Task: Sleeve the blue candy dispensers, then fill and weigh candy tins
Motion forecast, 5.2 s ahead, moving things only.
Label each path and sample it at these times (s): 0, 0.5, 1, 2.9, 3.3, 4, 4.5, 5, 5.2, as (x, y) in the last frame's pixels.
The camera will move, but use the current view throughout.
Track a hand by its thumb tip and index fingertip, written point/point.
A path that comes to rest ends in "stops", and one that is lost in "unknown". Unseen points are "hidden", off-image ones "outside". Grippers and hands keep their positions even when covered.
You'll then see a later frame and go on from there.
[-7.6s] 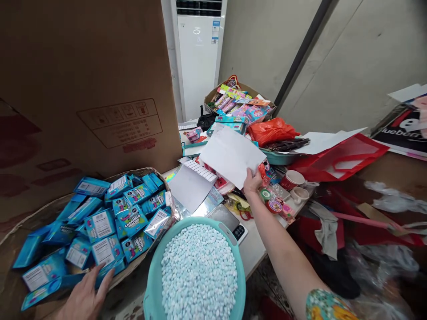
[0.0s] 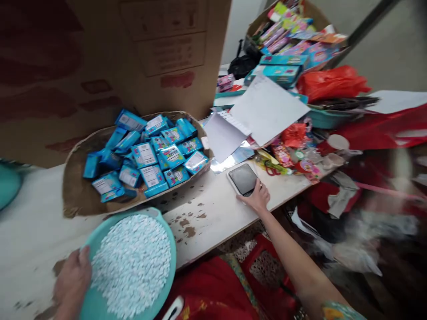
teal basin of white candies: (129, 266) (118, 270) (120, 269) (115, 276) stops
small digital scale: (244, 181) (195, 202) (193, 204) (200, 209) (196, 209) stops
blue candy tin: hidden hidden hidden hidden hidden (136, 156) (139, 158) (162, 240) (179, 256)
left hand: (86, 251)/(90, 249) (81, 238)/(78, 241) (86, 240)/(84, 242) (187, 202)/(181, 197) (145, 286)/(137, 266) (129, 244)/(129, 235) (118, 255)/(119, 253) (94, 259)/(100, 258) (102, 253)/(106, 251)
right hand: (238, 196)/(259, 180) (189, 218)/(208, 199) (249, 185)/(249, 185) (215, 212)/(215, 205) (187, 244)/(187, 232) (125, 166)/(146, 146) (135, 171)/(143, 148) (164, 233)/(162, 233) (180, 250)/(178, 256)

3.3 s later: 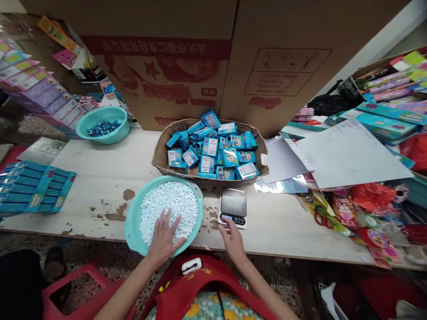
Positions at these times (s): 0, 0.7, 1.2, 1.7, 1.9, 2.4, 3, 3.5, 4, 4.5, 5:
blue candy tin: hidden (210, 144) (216, 146) (207, 211) (211, 231) (215, 236) (215, 227) (178, 216) (178, 213) stops
left hand: (184, 234)/(185, 217) (178, 201)/(180, 195) (174, 203)/(174, 202) (162, 196)/(164, 197) (166, 195)/(167, 196) (166, 190)/(170, 193) (168, 191)/(170, 197) (164, 190)/(165, 193) (167, 190)/(169, 191) (164, 191)/(168, 193) (158, 189)/(164, 199)
right hand: (223, 226)/(224, 218) (200, 147)/(219, 139) (210, 154)/(221, 140) (211, 207)/(209, 206) (213, 228)/(210, 231) (209, 238)/(221, 228) (207, 232)/(216, 222) (172, 220)/(178, 211) (173, 218)/(179, 209) stops

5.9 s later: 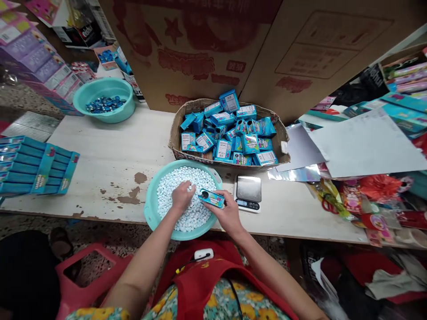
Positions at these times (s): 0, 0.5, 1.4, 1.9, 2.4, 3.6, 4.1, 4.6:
blue candy tin: (211, 198) (202, 201) (185, 205) (202, 192) (205, 196) (257, 184) (261, 185) (261, 185)
blue candy tin: (188, 140) (188, 140) (188, 140) (188, 140) (188, 140) (190, 137) (201, 149) (136, 160)
left hand: (196, 186)/(194, 187) (183, 183)/(183, 186) (170, 179)/(172, 184) (185, 172)/(187, 176) (198, 174)/(199, 178) (201, 153)/(201, 145) (203, 154)/(199, 143) (142, 158)/(129, 154)
right hand: (208, 204)/(214, 194) (202, 206)/(202, 198) (183, 213)/(185, 204) (201, 201)/(203, 191) (204, 200)/(206, 193) (256, 187)/(261, 182) (233, 205)/(233, 199) (262, 199)/(262, 194)

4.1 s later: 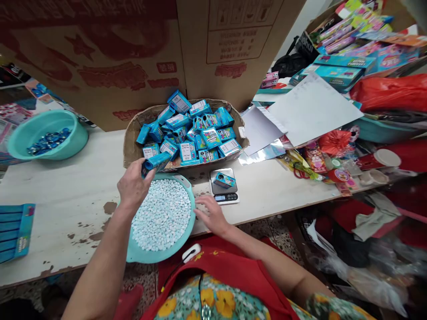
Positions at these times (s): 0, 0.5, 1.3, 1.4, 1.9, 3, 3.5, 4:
blue candy tin: (224, 180) (224, 180) (225, 180) (225, 179) (189, 199) (226, 178) stops
blue candy tin: (156, 163) (86, 195) (89, 198) stops
blue candy tin: (229, 148) (229, 148) (229, 148) (229, 148) (229, 148) (229, 148) (227, 147) (259, 144)
left hand: (153, 169)/(146, 159) (87, 193)/(72, 194) (176, 198)/(172, 194) (177, 196)/(174, 196) (142, 192)/(147, 202) (156, 201)/(152, 198) (153, 199)/(151, 197) (165, 189)/(163, 185)
right hand: (197, 210)/(196, 204) (225, 195)/(224, 189) (228, 185)/(234, 176) (224, 184)/(230, 176) (190, 206)/(191, 195) (227, 184)/(232, 173) (221, 152)/(227, 140) (265, 144)/(266, 133)

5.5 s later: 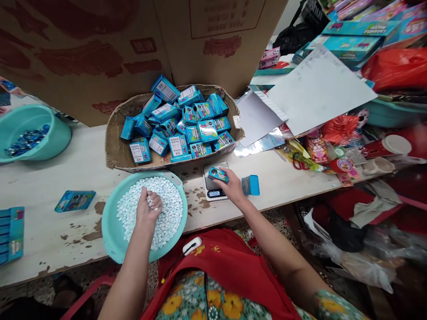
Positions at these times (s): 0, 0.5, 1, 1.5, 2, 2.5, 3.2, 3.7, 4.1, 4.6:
blue candy tin: (218, 174) (192, 191) (184, 191) (119, 196) (88, 190) (81, 196) stops
blue candy tin: (251, 185) (251, 185) (251, 185) (251, 185) (249, 184) (204, 213) (174, 213) (153, 218) stops
left hand: (147, 185)/(150, 196) (161, 167)/(171, 182) (143, 183)/(150, 192) (117, 202)/(101, 196) (92, 193)/(82, 191) (199, 222)/(201, 205) (157, 200)/(154, 200) (116, 209)/(120, 210) (112, 202)/(115, 204) (113, 200)/(121, 206)
right hand: (217, 181)/(222, 169) (187, 198)/(187, 186) (181, 198)/(181, 185) (195, 189)/(206, 171) (244, 183)/(257, 179) (205, 199)/(197, 208) (170, 222)/(176, 209) (148, 225)/(147, 214) (143, 225)/(144, 212) (147, 222)/(146, 209)

